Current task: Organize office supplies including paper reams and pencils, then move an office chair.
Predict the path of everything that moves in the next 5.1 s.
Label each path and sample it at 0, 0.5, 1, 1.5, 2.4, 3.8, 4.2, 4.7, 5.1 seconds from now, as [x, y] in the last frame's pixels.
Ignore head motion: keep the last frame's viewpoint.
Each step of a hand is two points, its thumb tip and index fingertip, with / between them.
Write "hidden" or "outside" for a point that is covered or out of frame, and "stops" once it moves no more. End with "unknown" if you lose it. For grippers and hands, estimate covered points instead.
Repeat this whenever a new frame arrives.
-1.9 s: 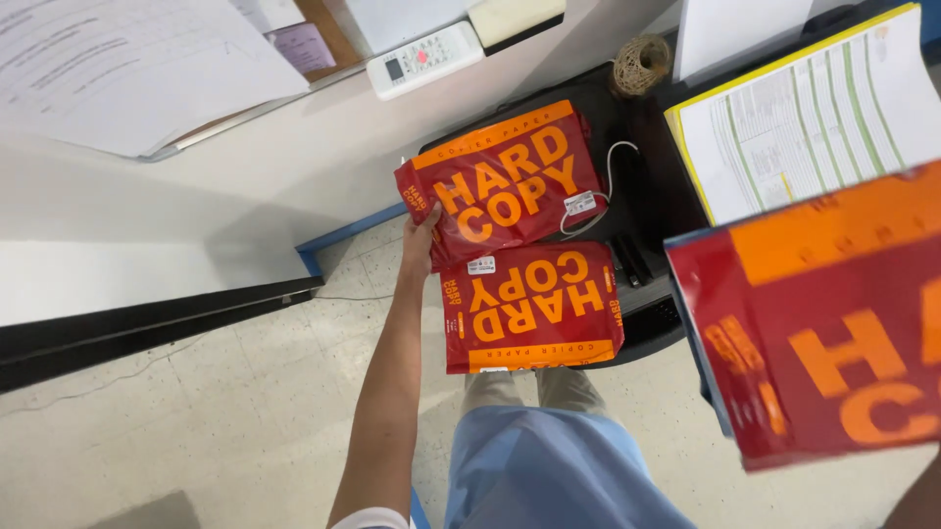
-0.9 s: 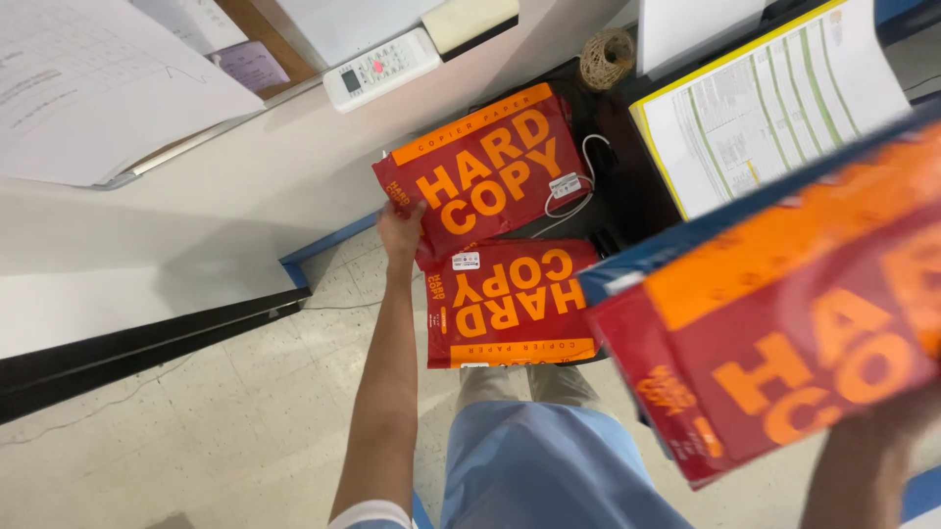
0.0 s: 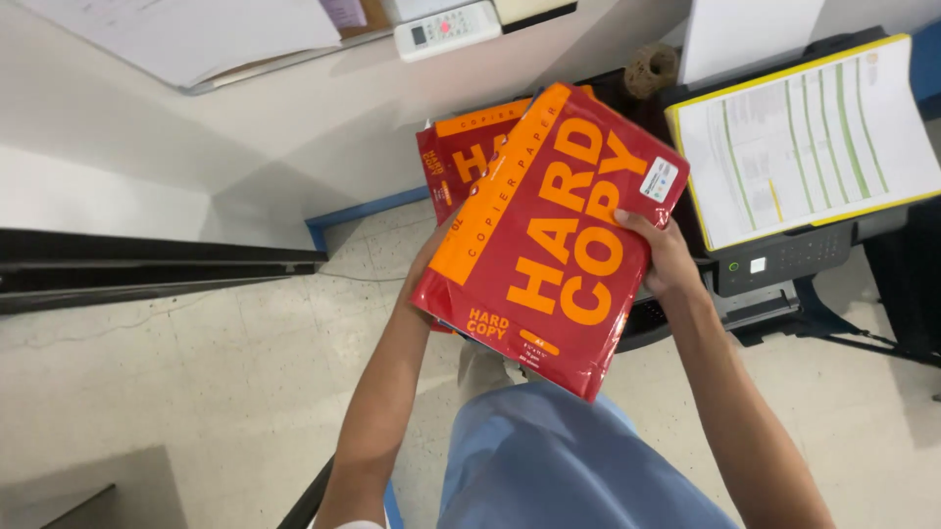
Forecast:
red Hard Copy paper wrapper: [556, 238] [517, 220] [507, 216] [522, 247] [517, 220] [526, 188] [513, 229] [534, 222] [577, 238]
blue Winter paper wrappers: [520, 174] [445, 285] [440, 300] [460, 257] [456, 254] [501, 250] [494, 241] [472, 241] [472, 241]
left hand: [464, 200]/[490, 197] [394, 240]/[445, 220] [378, 255]/[403, 234] [425, 240]/[438, 233] [423, 225]/[433, 222] [457, 255]/[448, 255] [438, 231]/[428, 220] [478, 236]/[459, 181] [487, 207]/[434, 127]
right hand: [623, 212]/[621, 198] [586, 210]/[568, 206] [577, 210]/[631, 178] [504, 275]/[489, 246] [526, 264]/[514, 229] [574, 211]/[579, 192] [541, 218]/[542, 210] [565, 180]/[565, 151] [623, 170]/[615, 173]

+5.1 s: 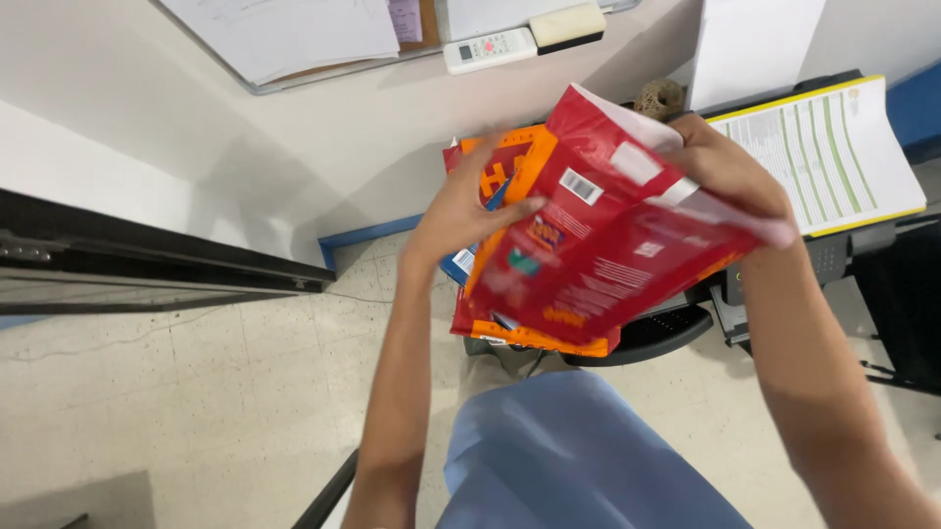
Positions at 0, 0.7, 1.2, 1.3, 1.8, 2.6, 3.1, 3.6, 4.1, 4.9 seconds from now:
red Hard Copy paper wrapper: [610, 228] [660, 186] [749, 345] [771, 366] [893, 483] outside outside outside outside outside
left hand: [533, 194]/[492, 121] [558, 195]/[565, 178] [632, 267]/[656, 264] [670, 279]/[693, 272] [932, 424]/outside outside outside outside outside outside
right hand: [650, 171]/[641, 175] [724, 211]/[710, 191] [845, 326]/[807, 299] [878, 369]/[841, 338] outside outside outside outside outside outside

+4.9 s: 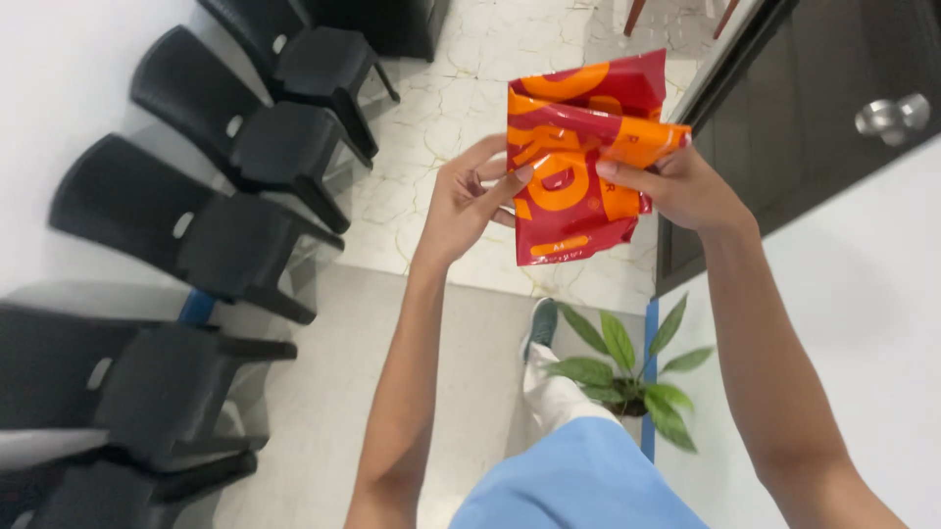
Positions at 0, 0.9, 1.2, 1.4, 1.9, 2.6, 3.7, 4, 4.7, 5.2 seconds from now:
red Hard Copy paper wrapper: [585, 159] outside outside outside outside outside outside outside hidden hidden
left hand: [524, 166]/[529, 135] outside outside outside outside outside outside outside outside outside
right hand: [600, 165]/[594, 141] outside outside outside outside outside outside outside outside outside

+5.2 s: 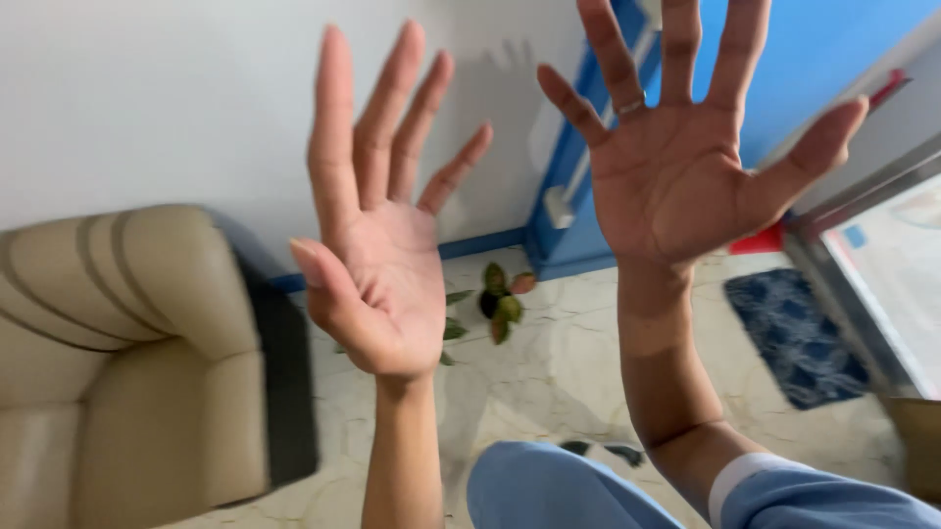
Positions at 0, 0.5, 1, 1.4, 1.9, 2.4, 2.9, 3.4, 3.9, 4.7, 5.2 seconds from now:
right hand: [845, 120]/outside outside unknown

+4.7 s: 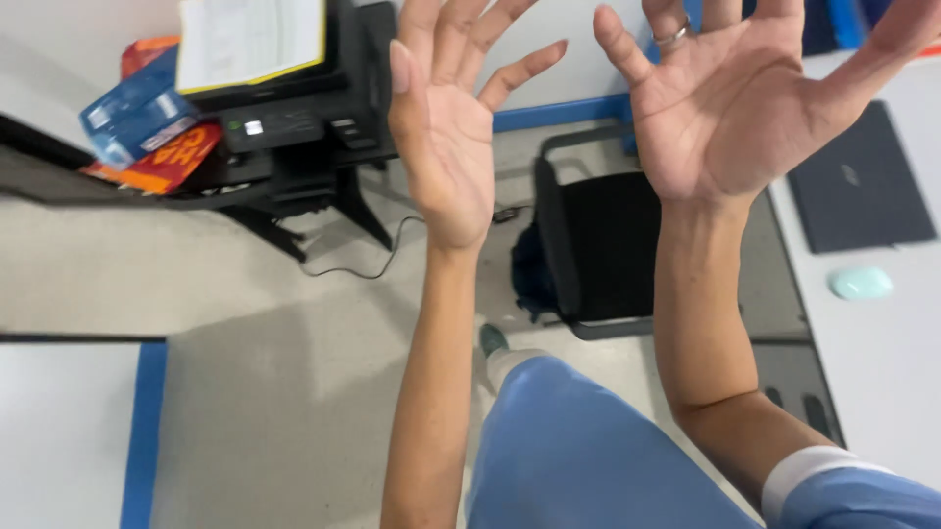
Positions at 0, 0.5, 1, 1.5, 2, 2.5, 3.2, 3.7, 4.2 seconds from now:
blue Winter paper wrappers: [140, 115] [140, 115] [140, 115] [158, 96] [168, 94] [111, 46] [144, 71] [184, 126] [178, 124]
red Hard Copy paper wrapper: [169, 159] [169, 159] [169, 159] [169, 159] [169, 159] [168, 148] outside outside outside
left hand: [399, 84]/[457, 2] outside outside [148, 137]/[133, 121] [123, 147]/[109, 143] [119, 152]/[129, 155] outside outside outside
right hand: [937, 26]/outside outside outside [206, 111]/[231, 131] [189, 104]/[212, 115] [126, 50]/[159, 47] [154, 89]/[195, 84] [196, 145]/[212, 148] [187, 144]/[217, 160]

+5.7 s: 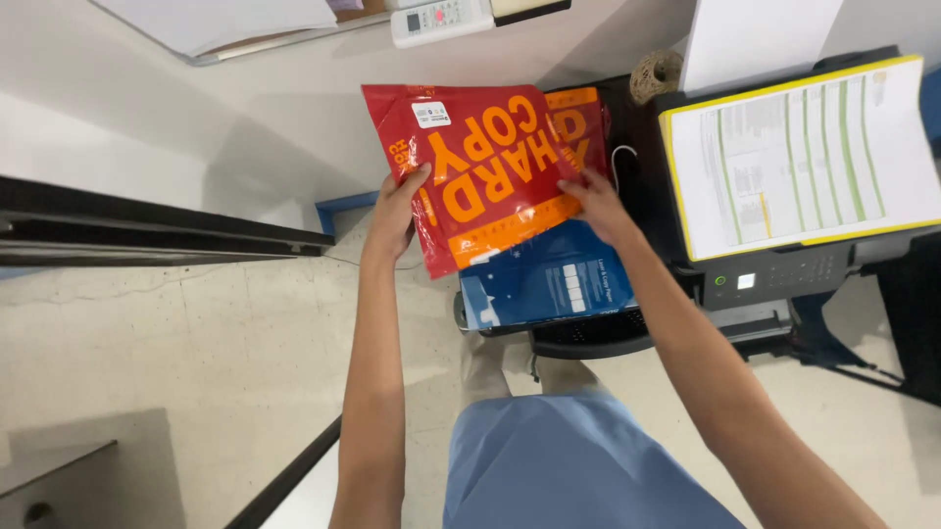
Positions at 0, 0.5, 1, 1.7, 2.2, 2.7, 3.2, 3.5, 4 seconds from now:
blue Winter paper wrappers: [547, 276] [543, 261] [552, 265] [551, 267] [573, 246] [686, 141] [643, 130] [539, 120] [513, 148]
red Hard Copy paper wrapper: [478, 169] [507, 140] [517, 144] [479, 159] [400, 234] [504, 285] [510, 313] stops
left hand: [426, 167]/[431, 157] [460, 156]/[458, 139] [458, 166]/[456, 150] [419, 188]/[413, 172] [354, 273]/[348, 260] [441, 289]/[441, 275] [533, 234]/[494, 188] [563, 235]/[530, 152] [454, 186]/[465, 166]
right hand: [564, 177]/[573, 167] [609, 237]/[631, 224] [619, 279]/[645, 283] [580, 293]/[576, 296] [578, 275]/[597, 260] [667, 183]/[696, 160] [640, 157]/[668, 130] [538, 168]/[564, 151] [637, 179]/[639, 178]

